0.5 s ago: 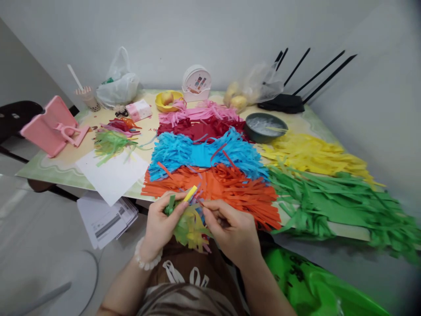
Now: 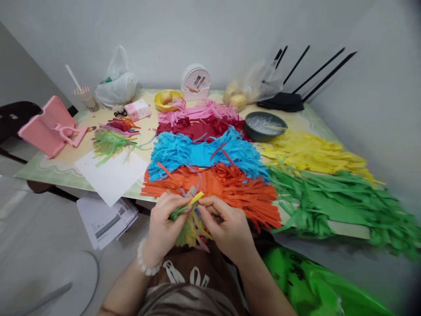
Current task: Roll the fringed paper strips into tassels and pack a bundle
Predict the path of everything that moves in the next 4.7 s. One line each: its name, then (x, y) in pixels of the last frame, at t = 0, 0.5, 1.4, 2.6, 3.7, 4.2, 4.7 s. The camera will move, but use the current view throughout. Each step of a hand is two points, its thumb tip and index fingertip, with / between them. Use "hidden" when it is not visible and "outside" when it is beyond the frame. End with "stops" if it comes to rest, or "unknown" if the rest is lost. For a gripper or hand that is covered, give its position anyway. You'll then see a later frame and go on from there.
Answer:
multicolored paper tassel bunch: (191, 224) (194, 226) (187, 226) (194, 224) (177, 216) stops
multicolored paper tassel bunch: (114, 138) (114, 138) (114, 138) (114, 138) (114, 138) (113, 130) (114, 122)
left hand: (190, 207)/(195, 202) (192, 210)/(199, 205) (184, 203)/(185, 198) (188, 211)/(195, 208) (126, 147)/(130, 135) (128, 135)/(130, 132) (116, 112)/(117, 112)
right hand: (200, 207)/(196, 208) (219, 198)/(215, 199) (201, 210)/(194, 213) (195, 206)/(193, 197) unknown

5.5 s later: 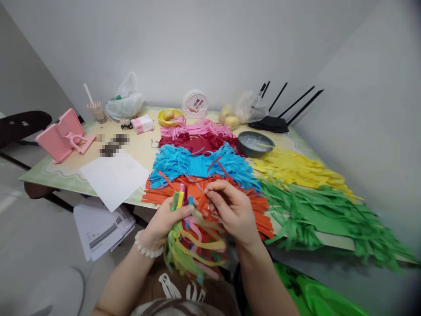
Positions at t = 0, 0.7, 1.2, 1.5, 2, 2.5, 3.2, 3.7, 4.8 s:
multicolored paper tassel bunch: (189, 235) (188, 220) (187, 214) (186, 230) (188, 232) (191, 231) (192, 230) (185, 215) (187, 216)
thin white ribbon: (209, 200) (210, 194) (210, 190) (215, 206) hidden hidden hidden hidden hidden
left hand: (196, 206)/(191, 207) (186, 202)/(187, 200) (190, 213)/(199, 209) (191, 208)/(193, 206) (192, 213)/(190, 215) (192, 206)/(189, 210) (193, 215)/(195, 216) (184, 204)/(181, 200) (185, 211)/(190, 206)
right hand: (206, 191)/(202, 195) (205, 208)/(202, 213) (198, 205)/(196, 202) (228, 194)/(228, 197) (198, 200)/(195, 202) (198, 207)/(195, 205) (199, 202)/(195, 204) (203, 207)/(200, 206) (197, 208)/(195, 204)

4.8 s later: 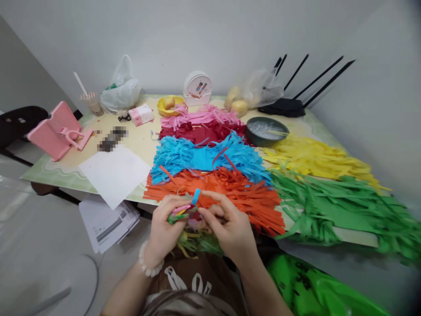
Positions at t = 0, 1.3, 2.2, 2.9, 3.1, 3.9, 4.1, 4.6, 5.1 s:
multicolored paper tassel bunch: (189, 219) (192, 226) (187, 220) (190, 222) (189, 222) (189, 239) (190, 241) (188, 228) (188, 229)
left hand: (188, 211)/(193, 206) (195, 210)/(199, 211) (184, 206)/(187, 201) (181, 211)/(192, 205) (189, 215)/(199, 214) (198, 220)/(198, 226) (191, 213)/(196, 217) (187, 207)/(188, 203) (186, 207)/(187, 203)
right hand: (201, 209)/(198, 203) (210, 202)/(207, 202) (198, 211)/(193, 213) (197, 211)/(195, 194) (198, 208)/(195, 199) (193, 207)/(190, 208) (200, 206)/(196, 209) (200, 212)/(196, 218) (202, 213)/(199, 221)

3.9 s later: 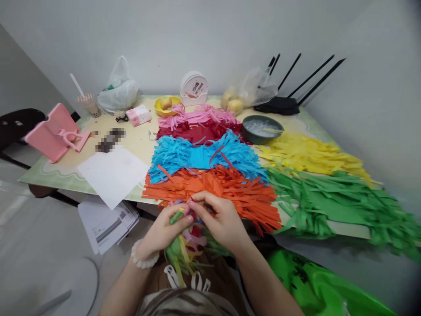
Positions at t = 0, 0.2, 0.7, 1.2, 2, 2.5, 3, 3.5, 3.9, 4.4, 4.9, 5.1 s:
multicolored paper tassel bunch: (186, 235) (188, 237) (186, 225) (186, 225) (191, 225) (186, 235) (183, 227) (187, 226) (195, 224) (191, 230) (186, 230) (186, 230)
left hand: (195, 217)/(195, 222) (188, 210)/(193, 214) (185, 204)/(185, 201) (183, 204)/(184, 201) (185, 221)/(198, 213) (189, 214)/(196, 218) (181, 205)/(182, 204) (180, 210)/(188, 206) (187, 220)/(194, 218) (193, 215)/(190, 211) (182, 206)/(182, 203) (182, 205)/(181, 203)
right hand: (190, 204)/(187, 205) (196, 202)/(193, 206) (197, 209)/(194, 215) (199, 210)/(196, 217) (195, 206)/(193, 201) (190, 210)/(185, 209) (197, 205)/(193, 207) (194, 210)/(193, 213) (211, 198)/(210, 202) (196, 207)/(192, 209) (196, 210)/(191, 213) (196, 211)/(192, 215)

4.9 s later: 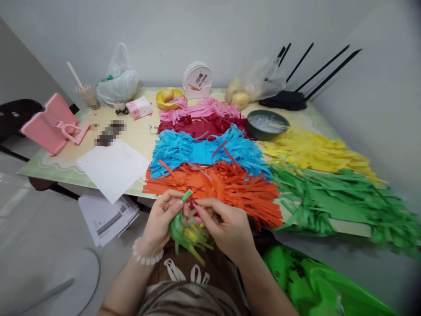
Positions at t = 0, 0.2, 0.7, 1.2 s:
right hand: (198, 206)/(193, 209) (198, 207)/(194, 211) (199, 207)/(195, 214) (195, 206)/(191, 193)

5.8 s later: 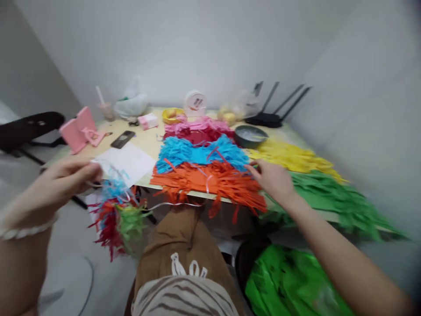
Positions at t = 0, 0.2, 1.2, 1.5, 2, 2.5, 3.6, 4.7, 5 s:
multicolored paper tassel bunch: (109, 219) (113, 233) (151, 236) (175, 237) (178, 212) (173, 204) (145, 208) (160, 241) (170, 237)
multicolored paper tassel bunch: (126, 224) (131, 234) (176, 225) (205, 233) (217, 216) (211, 205) (172, 207) (174, 222) (186, 221)
thin white ribbon: (161, 205) (145, 200) (119, 236) (146, 216) (131, 195) (146, 219) (92, 232) (175, 194) (192, 196)
left hand: (105, 169)/(101, 185) (124, 179)/(119, 195) (55, 201)/(70, 209) (89, 221)/(83, 228) (57, 192)/(60, 197) (67, 213)/(54, 226) (54, 226)/(69, 239) (173, 205)/(170, 184) (181, 205)/(184, 204)
right hand: (240, 169)/(241, 170) (158, 196)/(154, 178) (239, 178)/(249, 196) (254, 215)/(255, 223) (285, 208)/(265, 204) (285, 196)/(269, 199) (180, 214)/(185, 226) (164, 196)/(176, 204) (195, 196)/(212, 208)

